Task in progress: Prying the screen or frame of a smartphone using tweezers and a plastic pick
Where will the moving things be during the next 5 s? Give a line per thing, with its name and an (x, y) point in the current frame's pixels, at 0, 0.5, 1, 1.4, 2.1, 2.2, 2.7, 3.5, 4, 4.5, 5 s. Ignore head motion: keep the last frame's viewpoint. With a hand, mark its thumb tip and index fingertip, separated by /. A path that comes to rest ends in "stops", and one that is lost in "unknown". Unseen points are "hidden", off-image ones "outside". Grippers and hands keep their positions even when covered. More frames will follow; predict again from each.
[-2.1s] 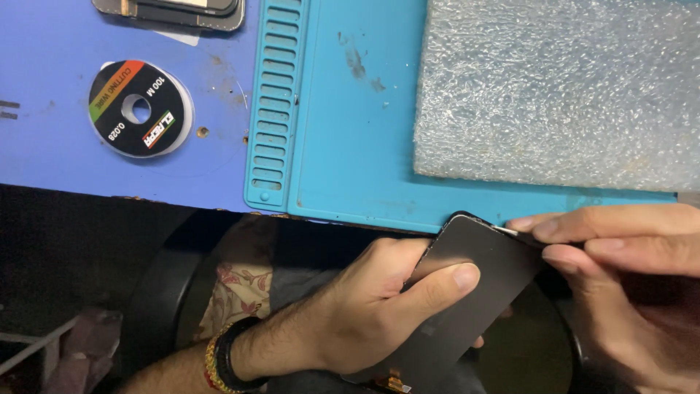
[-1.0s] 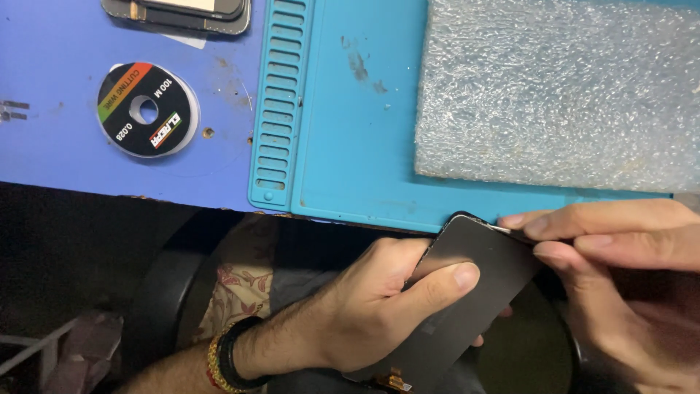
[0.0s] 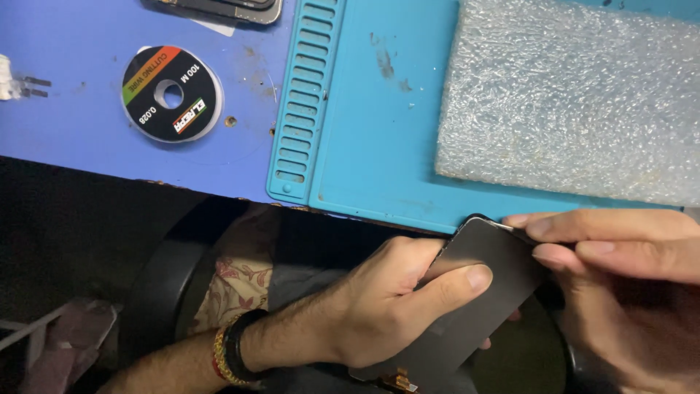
black tweezers with silver tips: (572, 245) (592, 250) (569, 244) (587, 249) (563, 244) (577, 246) (561, 242) (564, 244) (581, 248) (584, 256) (572, 249)
left hand: (485, 273)/(498, 318) (484, 272)/(507, 315) (485, 273)/(508, 315) (486, 272)/(510, 315) (484, 273)/(505, 313) (484, 273)/(505, 316) (485, 271)/(488, 321) (487, 273)/(501, 318) (487, 274)/(493, 322) (488, 275)/(510, 317) (488, 272)/(513, 315)
right hand: (556, 234)/(567, 255) (581, 240)/(615, 263) (559, 219)/(559, 252) (569, 231)/(580, 263) (536, 223)/(529, 247) (543, 226)/(538, 248) (532, 229)/(530, 231) (537, 228)/(529, 243) (554, 224)/(544, 256) (559, 226)/(545, 257) (537, 235)/(528, 240)

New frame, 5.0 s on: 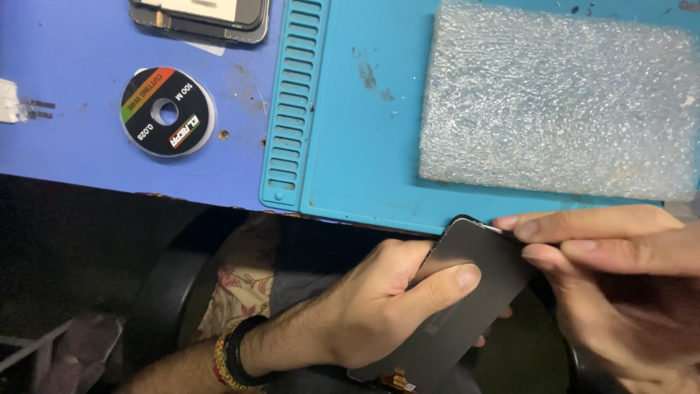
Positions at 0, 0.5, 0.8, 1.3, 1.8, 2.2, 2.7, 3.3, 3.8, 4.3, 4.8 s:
black tweezers with silver tips: (559, 245) (552, 248) (555, 255) (578, 254) (585, 250) (578, 254) (575, 254) (566, 244) (553, 238) (543, 238) (553, 236)
left hand: (474, 270)/(502, 312) (473, 273)/(479, 319) (473, 271)/(495, 313) stops
right hand: (525, 234)/(517, 238) (515, 229)/(513, 241) (535, 230)/(530, 245) (556, 229)/(551, 254) (555, 230)/(540, 251) (559, 231)/(552, 261) (547, 233)/(529, 248) (540, 225)/(562, 259) (524, 216)/(536, 259) (509, 229)/(508, 233) (523, 220)/(521, 240)

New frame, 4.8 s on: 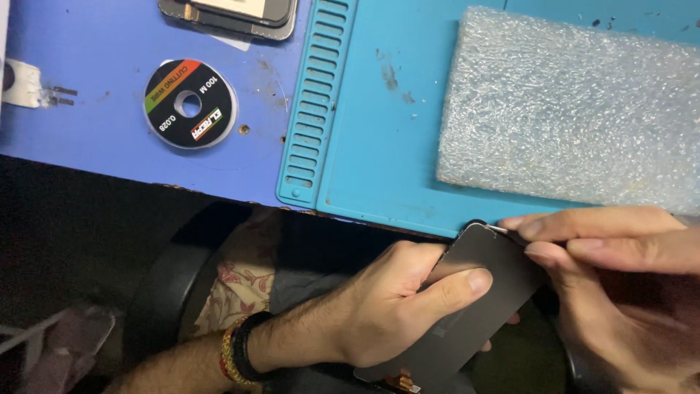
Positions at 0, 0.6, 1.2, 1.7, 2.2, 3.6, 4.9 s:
black tweezers with silver tips: (563, 244) (557, 245) (558, 243) (560, 243) (572, 248) (552, 242) (601, 245)
right hand: (533, 227)/(530, 246) (534, 226)/(535, 250) (532, 231)/(542, 270) (534, 222)/(534, 244) (544, 234)/(562, 265) (525, 219)/(533, 247) (586, 240)/(624, 254)

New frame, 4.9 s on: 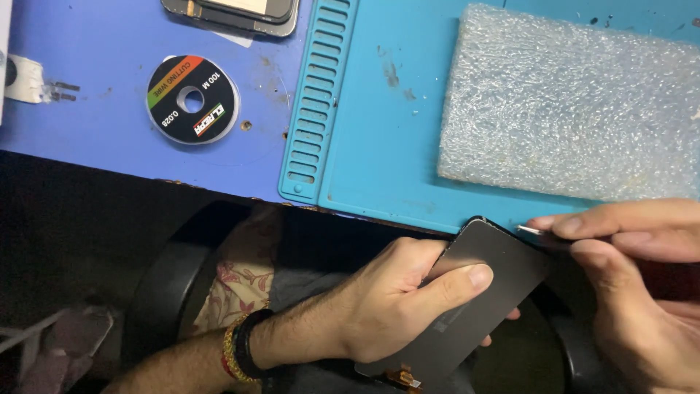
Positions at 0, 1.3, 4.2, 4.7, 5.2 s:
dark grey smartphone screen panel: (458, 306) (458, 307) (524, 334) (495, 317) (494, 315)
black tweezers with silver tips: (602, 241) (653, 267) hidden (691, 273) (631, 256)
left hand: (487, 272)/(506, 315) (485, 273)/(505, 312) (549, 359)/(549, 340) (524, 324)/(523, 321) (525, 314)/(526, 332)
right hand: (587, 236)/(625, 249) (690, 274)/(643, 254) unknown

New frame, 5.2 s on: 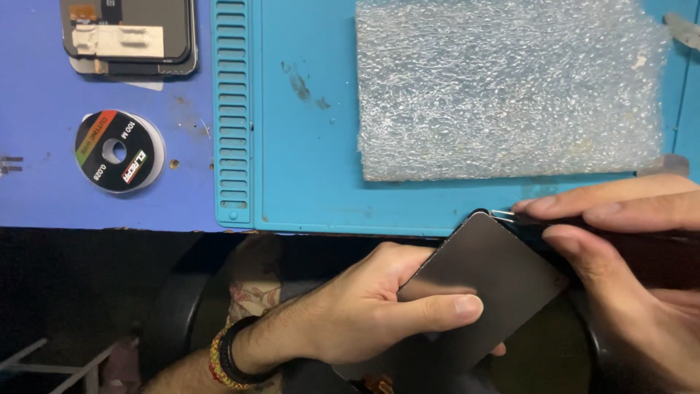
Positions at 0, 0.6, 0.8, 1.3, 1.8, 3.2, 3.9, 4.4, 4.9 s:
dark grey smartphone screen panel: (454, 309) (455, 304) (455, 304) (454, 306) (459, 303) (445, 311) (424, 301) (430, 292) (430, 283)
black tweezers with silver tips: (591, 228) (571, 237) (555, 253) (581, 255) hidden hidden (578, 237) (577, 240) (548, 244)
left hand: (476, 307)/(494, 321) (469, 307)/(495, 317) (468, 307)/(488, 315) (468, 307)/(493, 311) (475, 299)/(488, 312) (469, 303)/(481, 303) (444, 288)/(464, 296) (442, 282)/(432, 317) (446, 270)/(407, 292)
right hand: (556, 225)/(596, 218) (553, 236)/(564, 243) (556, 246)/(537, 235) (563, 240)/(565, 227) unknown

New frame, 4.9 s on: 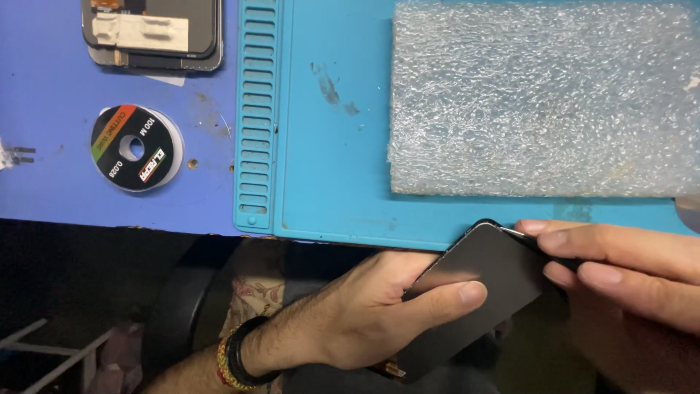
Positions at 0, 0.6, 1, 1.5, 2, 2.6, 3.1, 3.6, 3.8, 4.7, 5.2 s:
black tweezers with silver tips: (575, 264) (573, 257) (582, 256) (568, 253) (581, 255) (589, 254) (572, 252) (564, 250) (598, 252) (597, 245) (587, 244)
left hand: (479, 290)/(434, 309) (474, 292)/(424, 310) (473, 292)/(416, 307) (472, 292)/(419, 307) (474, 293)/(420, 310) (474, 291)/(415, 304) (475, 294)/(441, 312) (474, 295)/(431, 309) (476, 294)/(416, 305) (472, 293)/(434, 318) (473, 293)/(431, 312)
right hand: (595, 302)/(561, 250) (592, 294)/(579, 255) (603, 283)/(565, 247) (567, 263)/(581, 274) (581, 274)/(571, 247) (583, 255)/(555, 236) (559, 235)/(550, 258) (546, 241)/(530, 228) (588, 233)/(565, 239) (562, 235)/(582, 233) (583, 243)/(617, 247)

